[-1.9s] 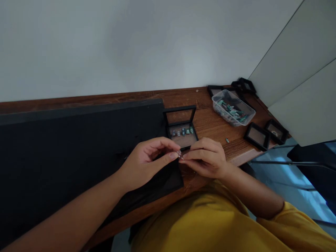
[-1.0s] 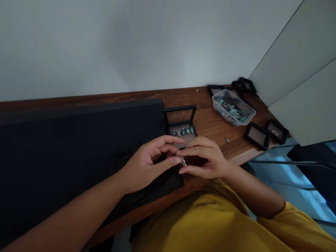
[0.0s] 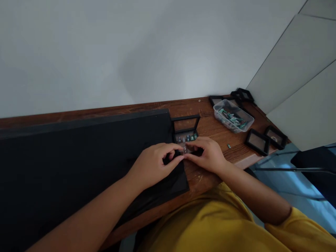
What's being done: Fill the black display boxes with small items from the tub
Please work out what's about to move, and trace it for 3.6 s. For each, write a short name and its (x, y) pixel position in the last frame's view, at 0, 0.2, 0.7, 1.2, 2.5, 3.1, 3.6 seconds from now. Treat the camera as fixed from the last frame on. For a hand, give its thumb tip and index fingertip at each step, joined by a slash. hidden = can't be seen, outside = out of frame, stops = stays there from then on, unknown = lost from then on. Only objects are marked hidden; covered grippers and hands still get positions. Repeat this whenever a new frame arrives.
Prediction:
left hand: (181, 155)/(183, 152) (182, 156)/(186, 151) (182, 155)/(186, 153) (180, 152)/(182, 152) (180, 152)/(178, 148) (183, 151)/(179, 143) (182, 150)/(177, 145)
right hand: (181, 156)/(184, 147) (185, 152)/(185, 150) (185, 154)/(183, 152) (184, 158)/(181, 155) (227, 118)/(225, 116) (193, 148)/(197, 143) (184, 148)/(184, 150)

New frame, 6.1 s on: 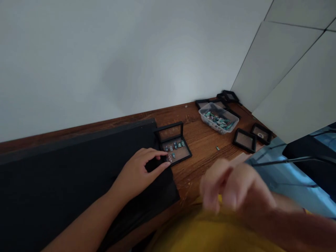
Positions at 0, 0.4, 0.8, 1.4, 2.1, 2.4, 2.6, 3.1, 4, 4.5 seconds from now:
left hand: (169, 160)/(168, 155) (168, 160)/(168, 155) (168, 160)/(168, 156) (167, 160)/(168, 155) (168, 162)/(169, 146) (166, 159)/(168, 154) (164, 158)/(166, 158) stops
right hand: (269, 202)/(218, 204) (222, 120)/(217, 116) (218, 119)/(214, 118) (216, 113)/(217, 107) (162, 163)/(167, 150) (164, 162)/(168, 150) (166, 161)/(169, 148) (177, 148)/(180, 140) (182, 146)/(176, 140) (183, 155)/(174, 149)

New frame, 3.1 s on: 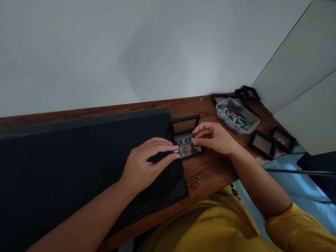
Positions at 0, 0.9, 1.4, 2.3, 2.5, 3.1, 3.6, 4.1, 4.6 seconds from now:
long dark teal nail tip: (176, 151) (176, 151) (177, 152) (183, 152) (180, 158) (186, 153) (189, 150) stops
left hand: (178, 151)/(179, 150) (178, 150)/(178, 150) (179, 152)/(179, 151) (178, 151)/(180, 141) (180, 155)/(181, 142) (183, 165)/(188, 144) (174, 148)/(176, 145) (176, 149)/(177, 149) (175, 149)/(175, 147)
right hand: (191, 143)/(194, 134) (196, 142)/(190, 134) (195, 150)/(187, 143) (186, 153)/(181, 149) (183, 163)/(173, 157) (180, 176)/(180, 171) (194, 149)/(191, 144) (194, 153)/(190, 146) (235, 122)/(229, 122)

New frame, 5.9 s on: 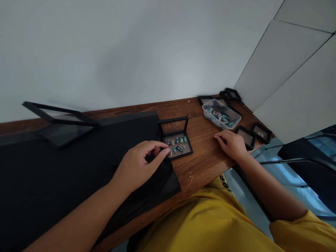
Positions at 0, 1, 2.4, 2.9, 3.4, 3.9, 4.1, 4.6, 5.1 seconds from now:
tiny green nail tip: (215, 137) (186, 150) hidden hidden hidden hidden hidden hidden hidden
right hand: (216, 136)/(214, 137) (187, 148)/(186, 149) (182, 156)/(180, 154) (181, 160)/(180, 155) (180, 160)/(182, 156) (180, 161)/(177, 153) (180, 161)/(176, 153) (180, 161)/(175, 152) (186, 147)/(181, 141)

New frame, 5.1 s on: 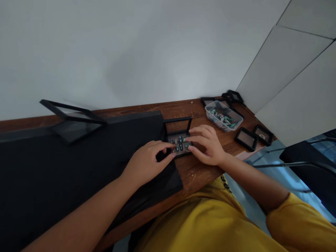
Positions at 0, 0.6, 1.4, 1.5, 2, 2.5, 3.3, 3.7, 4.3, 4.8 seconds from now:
black hinged display box: (178, 138) (179, 143) (176, 148) (177, 148) (177, 149) (180, 152) (174, 151) stops
pink jeweled nail tip: (172, 151) (172, 151) (169, 156) (169, 156) (172, 158) (175, 161) (170, 158) stops
small teal nail tip: (177, 149) (177, 149) (175, 155) (175, 155) (173, 157) (179, 159) hidden hidden hidden hidden
long dark teal nail tip: (181, 147) (181, 147) (180, 153) (180, 153) (177, 155) (183, 156) hidden hidden hidden hidden
small teal nail tip: (186, 147) (186, 147) (184, 154) (184, 154) (182, 156) (188, 156) hidden hidden hidden hidden
tiny green nail tip: hidden (188, 151) (186, 158) (186, 158) (186, 159) (192, 159) hidden hidden hidden hidden
left hand: (174, 152)/(174, 149) (172, 150)/(167, 142) (166, 148)/(164, 137) (168, 149)/(164, 137) (168, 148)/(160, 127) (174, 163)/(166, 131) (169, 171)/(168, 135) (171, 170)/(168, 135) stops
right hand: (189, 147)/(184, 140) (183, 128)/(180, 126) (184, 134)/(184, 137) (184, 134)/(183, 137) (184, 132)/(186, 137) (185, 135)/(189, 140) (183, 161)/(187, 160) stops

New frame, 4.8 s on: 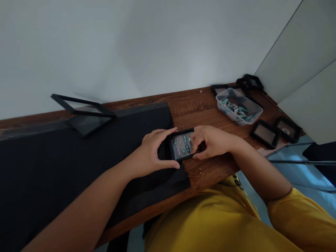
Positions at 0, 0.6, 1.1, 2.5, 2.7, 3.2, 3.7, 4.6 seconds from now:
black hinged display box: (183, 145) (183, 145) (179, 138) (180, 137) (178, 137) stops
pink jeweled nail tip: (178, 153) (178, 152) (173, 145) (170, 143) (169, 141) (169, 145) stops
left hand: (181, 164)/(177, 129) (180, 163)/(177, 129) (178, 155)/(170, 122) (172, 155)/(170, 123) (169, 157)/(170, 122) (178, 155)/(167, 119) (178, 154)/(162, 117) (180, 152)/(162, 118)
right hand: (193, 156)/(195, 157) (193, 156)/(195, 158) (190, 146)/(190, 142) (188, 152)/(179, 115) (187, 151)/(180, 113) (186, 162)/(178, 112) (184, 163)/(176, 112) (183, 162)/(174, 114)

